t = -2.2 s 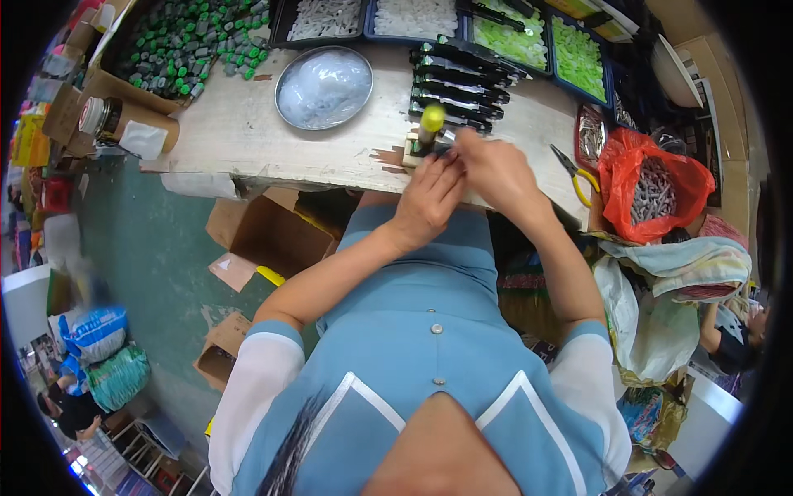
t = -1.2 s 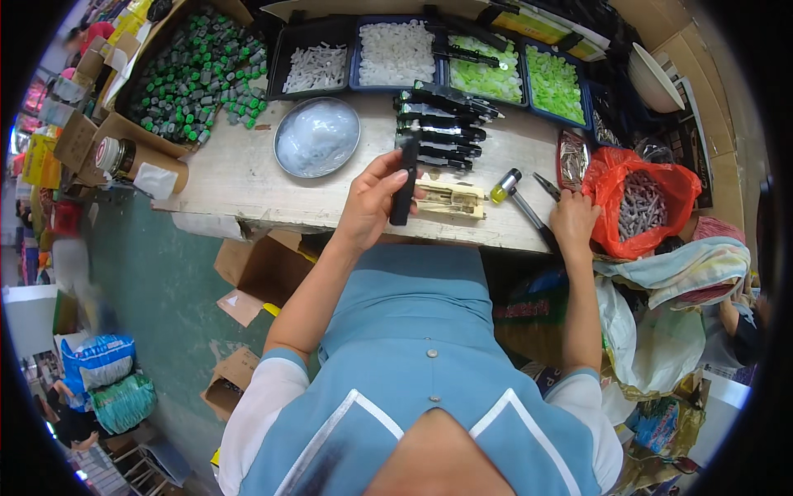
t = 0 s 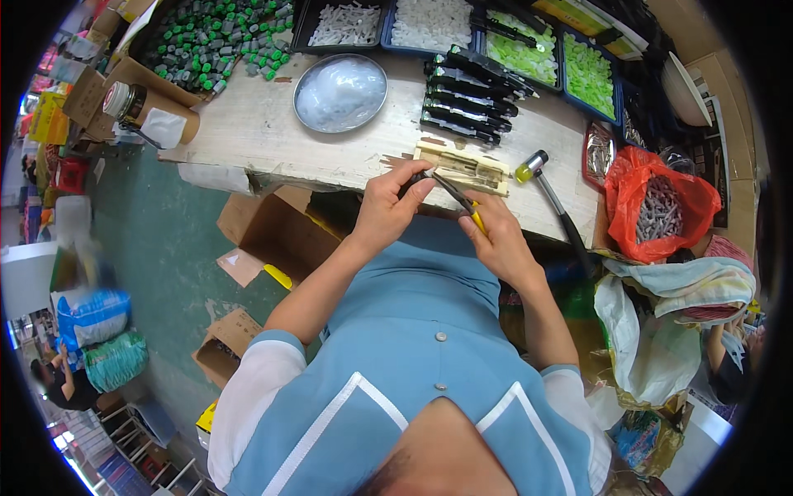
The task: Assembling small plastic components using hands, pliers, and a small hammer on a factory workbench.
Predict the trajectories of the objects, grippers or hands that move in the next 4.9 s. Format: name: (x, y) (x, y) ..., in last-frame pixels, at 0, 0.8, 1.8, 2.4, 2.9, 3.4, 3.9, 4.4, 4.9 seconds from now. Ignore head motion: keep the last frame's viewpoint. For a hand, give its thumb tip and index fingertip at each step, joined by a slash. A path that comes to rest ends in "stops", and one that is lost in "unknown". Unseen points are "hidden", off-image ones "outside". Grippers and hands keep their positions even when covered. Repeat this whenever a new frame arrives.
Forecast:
yellow-handled pliers: (468, 207) (456, 217) (476, 209) (476, 180) (466, 189) (447, 212) (463, 200) (495, 197) (466, 177)
black plastic handle assembly: (410, 187) (389, 225) hidden hidden hidden hidden hidden hidden hidden
black plastic handle assembly: (491, 68) (491, 68) (500, 74) (409, 164) (410, 176) (377, 228) hidden hidden hidden
black plastic handle assembly: hidden hidden hidden (476, 67) (476, 67) (476, 67) (476, 67) (486, 70) (401, 162)
left hand: (431, 184)/(432, 171) (415, 188)/(421, 198) (499, 88)/(512, 67) (420, 162)/(422, 144) (426, 174)/(423, 159) (396, 191)/(409, 200) (379, 164)/(371, 150) (473, 78)/(478, 60) (418, 159)/(417, 142)
right hand: (464, 221)/(468, 208) (453, 232)/(465, 227) (471, 226)/(481, 222) (467, 195)/(473, 187) (462, 204)/(468, 194) (450, 228)/(462, 223) (459, 218)/(471, 215) (484, 212)/(492, 208) (458, 190)/(463, 178)

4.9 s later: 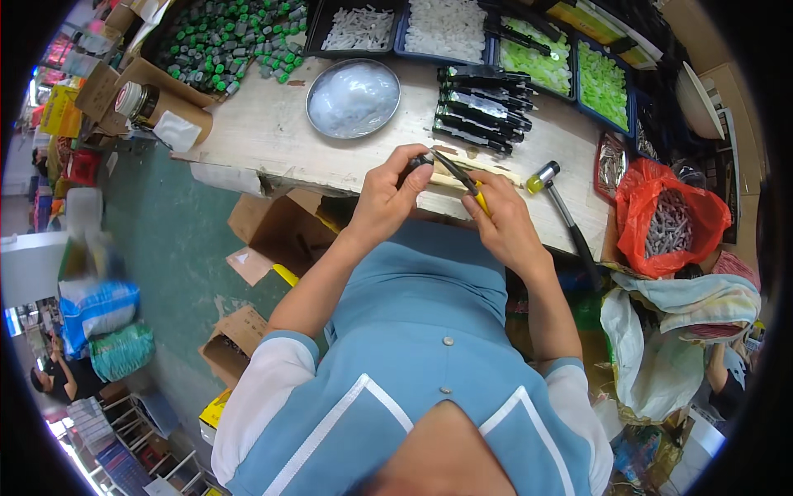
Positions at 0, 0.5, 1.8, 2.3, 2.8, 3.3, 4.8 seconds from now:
yellow-handled pliers: (475, 190) (464, 214) (497, 179) (481, 184) (480, 201) (474, 206) (495, 215)
black plastic handle assembly: (410, 171) (389, 228) hidden hidden hidden hidden hidden
black plastic handle assembly: (488, 74) (488, 74) (434, 80) (389, 163) (417, 175) (417, 180) hidden
black plastic handle assembly: hidden hidden hidden hidden (487, 77) (487, 77) (500, 88)
left hand: (427, 169)/(427, 151) (416, 190)/(425, 193) (436, 62)/(442, 40) (415, 164)/(422, 146) (434, 178)/(440, 156) (433, 182)/(434, 161) (482, 103)/(485, 86)
right hand: (467, 201)/(473, 189) (458, 227)/(473, 226) (484, 181)/(486, 183) (474, 197)/(478, 186) (471, 214)/(479, 212) (465, 217)/(476, 213) (486, 230)/(499, 230)

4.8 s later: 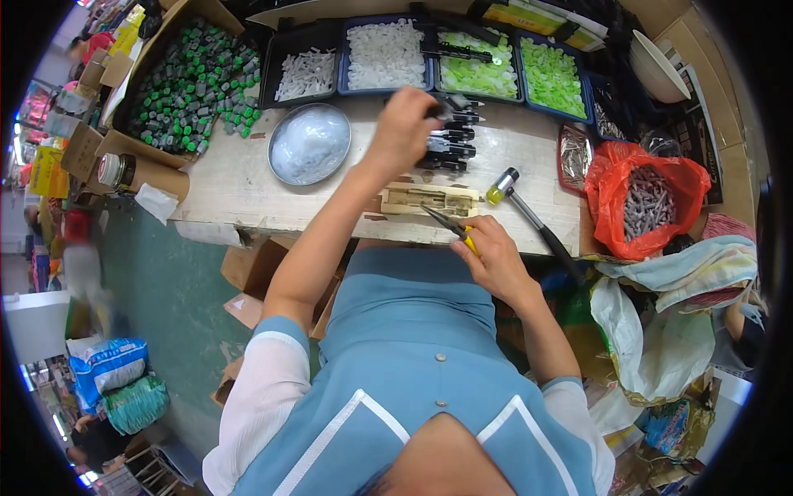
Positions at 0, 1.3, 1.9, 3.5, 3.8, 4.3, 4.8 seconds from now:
yellow-handled pliers: (461, 232) (422, 248) (447, 224) (408, 241) (442, 228) (467, 206) (435, 208)
black plastic handle assembly: (440, 109) (344, 279) hidden hidden hidden hidden hidden
black plastic handle assembly: hidden (437, 99) (437, 99) (322, 264) hidden hidden hidden
black plastic handle assembly: hidden hidden hidden (433, 103) (433, 103) (376, 150) (371, 199)
left hand: (430, 126)/(430, 108) (356, 239)/(377, 248) (424, 145)/(419, 127) (334, 267)/(333, 256) (394, 189)/(385, 172) (378, 141)/(383, 115) (389, 198)/(390, 183)
right hand: (454, 248)/(468, 245) (422, 263)/(436, 254) (441, 238)/(454, 234) (405, 254)/(420, 246) (437, 246)/(449, 240) (459, 222)/(466, 216) (426, 222)/(434, 210)

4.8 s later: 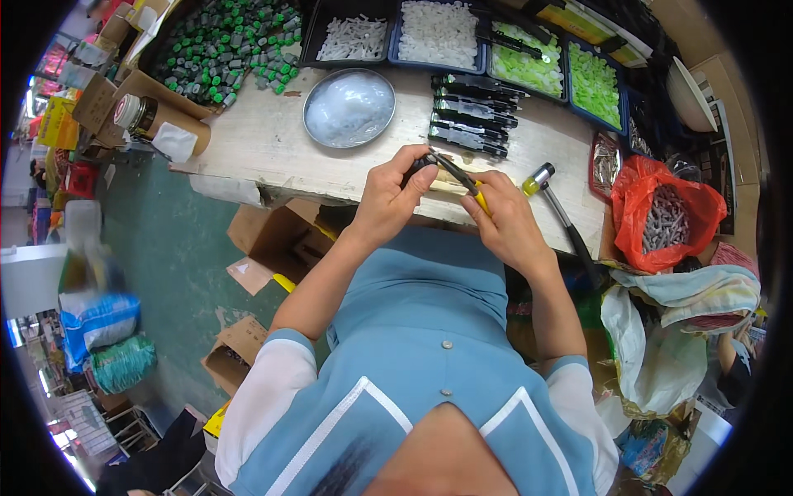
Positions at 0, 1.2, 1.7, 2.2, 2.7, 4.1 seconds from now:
yellow-handled pliers: (475, 190) (494, 204) (500, 187) (479, 187) (467, 220) (478, 187)
black plastic handle assembly: (478, 89) (487, 87) (417, 109) (419, 167) (391, 234) hidden
left hand: (433, 172)/(433, 157) (492, 98)/(496, 82) (401, 95)/(408, 72) (435, 167)/(439, 156) (412, 196)/(426, 208) (432, 162)/(433, 147)
right hand: (465, 202)/(473, 192) (486, 216)/(497, 217) (492, 199)/(499, 195) (470, 200)/(479, 191) (463, 237)/(477, 231) (472, 197)/(478, 189)

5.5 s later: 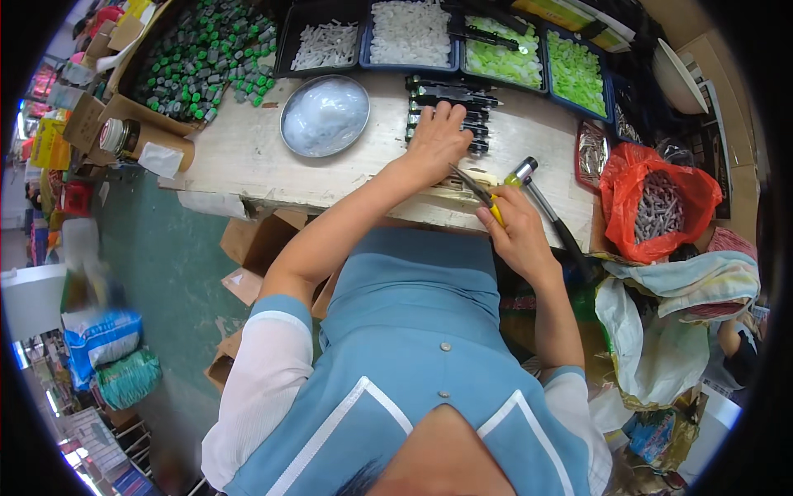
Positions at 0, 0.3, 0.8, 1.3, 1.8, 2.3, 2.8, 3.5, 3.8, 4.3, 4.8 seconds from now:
yellow-handled pliers: (487, 200) (486, 183) (463, 188) (428, 216) (488, 191) (478, 171) (466, 185) (467, 198) (483, 195) (488, 176) (466, 178)
black plastic handle assembly: (447, 140) (393, 143) (400, 172) (333, 250) hidden hidden hidden hidden hidden hidden hidden
black plastic handle assembly: (451, 124) (451, 124) (451, 124) (451, 124) (448, 124) (397, 159) (408, 164) hidden hidden hidden hidden
black plastic handle assembly: hidden hidden hidden hidden hidden (453, 112) (453, 112) (453, 112) (449, 110) (403, 142) (411, 159)
left hand: (460, 153)/(465, 137) (393, 125)/(399, 99) (418, 168)/(418, 156) (354, 230)/(355, 226) (462, 139)/(462, 125) (404, 127)/(409, 109) (423, 161)/(424, 150) (344, 193)/(335, 183) (473, 120)/(479, 101) (421, 121)/(422, 104) (431, 161)/(428, 146)
right hand: (480, 214)/(490, 210) (477, 198)/(485, 191) (453, 200)/(464, 191) (432, 230)/(446, 225) (478, 205)/(488, 201) (471, 183)/(479, 177) (458, 200)/(470, 195) (458, 212)/(472, 210) (476, 210)/(491, 209) (477, 189)/(485, 183) (456, 192)/(467, 188)

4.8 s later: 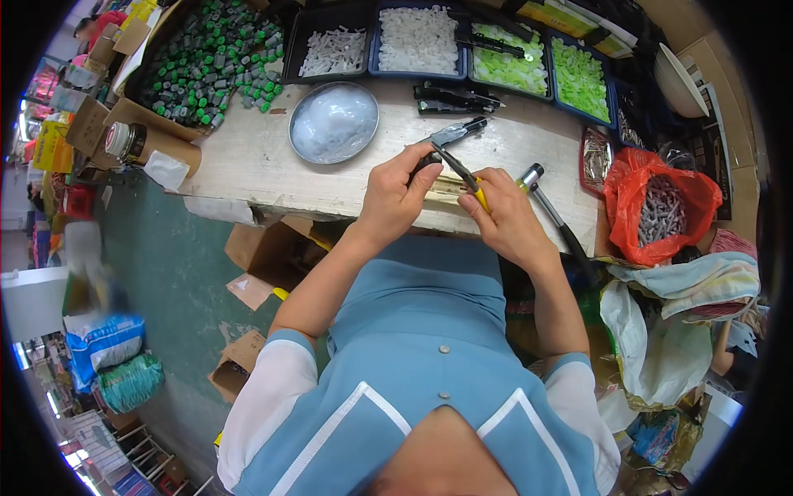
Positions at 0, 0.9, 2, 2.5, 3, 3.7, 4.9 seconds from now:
yellow-handled pliers: (473, 185) (483, 197) (483, 184) (478, 195) (450, 222) (498, 206) (473, 212)
black plastic handle assembly: (454, 133) (454, 133) (413, 180) (422, 174) (348, 252) hidden hidden
black plastic handle assembly: (457, 97) (457, 97) (457, 97) (457, 97) (457, 97) (457, 101) (395, 225)
left hand: (439, 169)/(435, 154) (385, 195)/(370, 177) (439, 165)/(444, 156) (439, 172)/(437, 163) (364, 239)/(367, 233) (474, 114)/(477, 106) (423, 188)/(433, 197)
right hand: (463, 200)/(474, 195) (476, 211)/(483, 204) (477, 196)/(482, 187) (473, 209)/(482, 208) (453, 239)/(464, 229) (492, 217)/(502, 215) (467, 225)/(483, 224)

